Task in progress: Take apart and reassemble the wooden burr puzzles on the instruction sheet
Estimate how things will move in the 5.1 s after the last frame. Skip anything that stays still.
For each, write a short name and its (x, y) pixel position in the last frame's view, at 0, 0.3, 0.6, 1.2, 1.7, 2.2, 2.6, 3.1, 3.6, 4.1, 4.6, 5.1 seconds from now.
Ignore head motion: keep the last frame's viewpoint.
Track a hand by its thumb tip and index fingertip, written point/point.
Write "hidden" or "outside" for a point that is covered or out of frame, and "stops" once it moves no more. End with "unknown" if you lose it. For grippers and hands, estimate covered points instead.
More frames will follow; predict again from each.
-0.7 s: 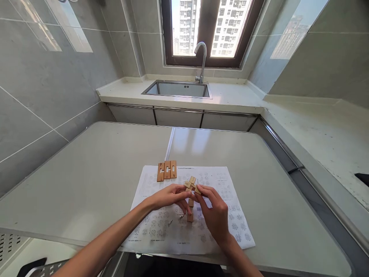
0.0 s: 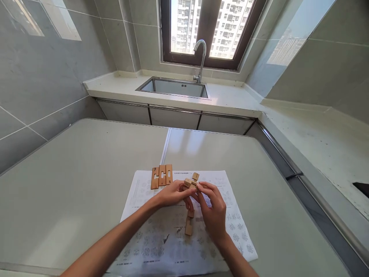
wooden block burr puzzle: (192, 182) (191, 179) (191, 182) (191, 183) (186, 181) (183, 179) (188, 189) (191, 194) (194, 209) (194, 214) (195, 210) (203, 216)
notched wooden block piece: (189, 225) (189, 225) (189, 225) (189, 225) (189, 225) (190, 220) (191, 218) (202, 214) (200, 217) (200, 218) (203, 213) hidden
left hand: (197, 190)/(199, 201) (190, 184)/(192, 194) (190, 187)/(191, 197) (192, 188)/(192, 196) (186, 181)/(181, 193) (182, 175)/(181, 184) (189, 183)/(187, 188) (191, 187)/(186, 195) (199, 202)/(194, 200) (200, 207)/(193, 207) (202, 215)/(206, 200) (203, 238)/(208, 207)
right hand: (201, 192)/(197, 188) (196, 193)/(194, 189) (193, 192)/(194, 189) (192, 191)/(195, 188) (192, 193)/(195, 190) (187, 229)/(195, 215) (190, 231)/(192, 229) (198, 226)/(203, 225) (199, 231)/(200, 224) (201, 226)/(207, 215) (204, 216)/(207, 210) (211, 212)/(208, 209)

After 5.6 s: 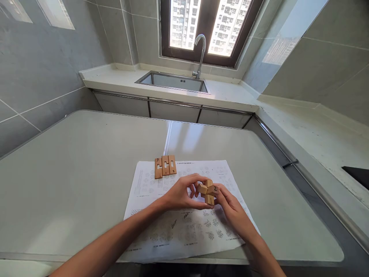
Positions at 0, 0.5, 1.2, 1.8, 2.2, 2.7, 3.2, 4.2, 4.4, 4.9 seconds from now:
wooden block burr puzzle: (209, 192) (209, 198) (222, 163) (225, 161) stops
flat wooden slat with side notch: (158, 168) (158, 168) (158, 168) (168, 173) (175, 177) (185, 183) (184, 183) (189, 165) stops
flat wooden slat with C-shaped cutout: (165, 165) (165, 165) (165, 165) (175, 171) (183, 175) (197, 183) (194, 184) stops
flat wooden slat with oval slot: (172, 165) (172, 165) (172, 165) (172, 165) (176, 164) (201, 189) (199, 190) (199, 160) (198, 163) (196, 164)
left hand: (210, 209)/(212, 186) (209, 211)/(213, 186) (193, 177)/(193, 166) (183, 166)/(171, 154) (183, 167)/(177, 159) (190, 170)/(192, 168) (186, 177)/(180, 181) (184, 161)/(186, 166) (185, 160)/(186, 166) (186, 160)/(182, 168)
right hand: (216, 189)/(206, 191) (215, 190)/(206, 197) (227, 160)/(227, 169) (222, 188)/(225, 197) (222, 200)/(224, 211) (221, 199)/(222, 209) (213, 202)/(215, 193) (203, 164)/(201, 156) (200, 169)/(198, 158) (197, 173)/(196, 158)

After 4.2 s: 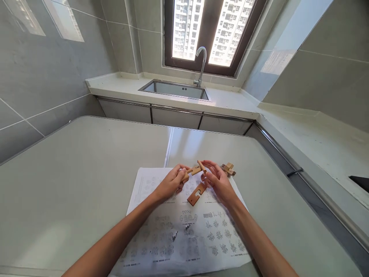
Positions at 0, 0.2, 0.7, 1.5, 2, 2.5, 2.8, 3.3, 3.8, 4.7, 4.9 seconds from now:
flat wooden slat with side notch: (192, 172) (193, 172) (193, 173) (193, 179) (193, 179) (196, 181) (197, 181) (192, 173) (184, 159) stops
flat wooden slat with C-shaped cutout: (197, 194) (197, 194) (197, 194) (197, 194) (197, 194) (197, 194) (197, 194) (197, 194) (196, 194) (197, 189) (200, 183)
flat wooden slat with oval slot: (202, 168) (201, 170) (200, 171) (195, 177) (194, 178) (190, 183) (190, 182) (185, 176) (183, 162) stops
left hand: (188, 169)/(189, 174) (188, 167)/(189, 173) (189, 167)/(184, 175) (186, 170)/(185, 173) (185, 171)/(184, 173) (187, 173)/(186, 174) (188, 173)/(186, 174) (183, 166)/(182, 168) (183, 161)/(179, 164) (188, 165)/(189, 165) (188, 165)/(189, 169)
right hand: (206, 172)/(204, 164) (203, 176)/(201, 165) (201, 181)/(199, 165) (195, 193)/(196, 171) (194, 195)/(195, 172) (190, 200)/(191, 176) (189, 199)/(191, 175) (192, 190)/(197, 167) (191, 206)/(192, 188) (191, 195)/(197, 192) (194, 186)/(200, 189)

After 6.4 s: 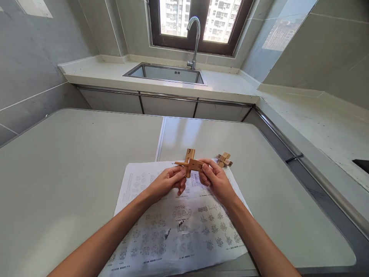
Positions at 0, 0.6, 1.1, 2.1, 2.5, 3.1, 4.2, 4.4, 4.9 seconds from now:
flat wooden slat with side notch: (189, 161) (190, 163) (193, 168) (207, 156) stops
flat wooden slat with C-shaped cutout: (196, 165) (186, 167) (187, 167) hidden hidden hidden hidden hidden hidden
flat wooden slat with oval slot: (182, 164) (195, 169) (197, 167) hidden hidden hidden hidden hidden hidden
left hand: (188, 171)/(184, 180) (189, 174)/(186, 184) (192, 179)/(186, 191) (187, 172)/(185, 177) (188, 175)/(186, 178) stops
right hand: (203, 165)/(196, 163) (196, 168)/(192, 170) (198, 167)/(194, 168) (200, 164)/(198, 166) (195, 168)/(195, 170) stops

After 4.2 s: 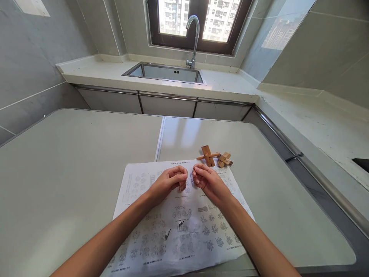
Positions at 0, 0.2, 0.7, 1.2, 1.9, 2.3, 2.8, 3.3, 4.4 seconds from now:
right hand: (195, 168)/(195, 170) (195, 169)/(195, 170) (195, 168)/(195, 170) (195, 169)/(195, 170) (195, 169)/(195, 171) (195, 169)/(195, 171) (195, 169)/(195, 170) (207, 162)/(207, 167) (233, 157)/(234, 162)

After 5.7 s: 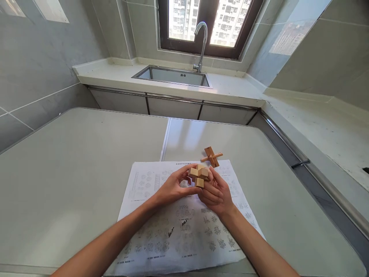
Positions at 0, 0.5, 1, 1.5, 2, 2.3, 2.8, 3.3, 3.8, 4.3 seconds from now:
wooden block burr puzzle: (199, 175) (190, 172) (189, 174) (189, 172) (190, 172) (194, 165) (195, 170) (194, 168) (193, 171) (194, 172)
left hand: (201, 190)/(200, 167) (192, 179)/(195, 170) (192, 184)/(191, 169) (194, 185)/(188, 167) (196, 184)/(191, 169) (190, 181)/(188, 165) (191, 182)/(191, 168) (192, 175)/(189, 177) (193, 177)/(189, 181) (194, 177)/(188, 182)
right hand: (211, 167)/(209, 182) (192, 181)/(189, 189) (188, 182)/(186, 185) (190, 177)/(189, 177) (193, 173)/(190, 170) (197, 168)/(195, 168) (197, 169)/(195, 170) (199, 169)/(197, 166) (199, 172)/(198, 166) (196, 175)/(199, 164)

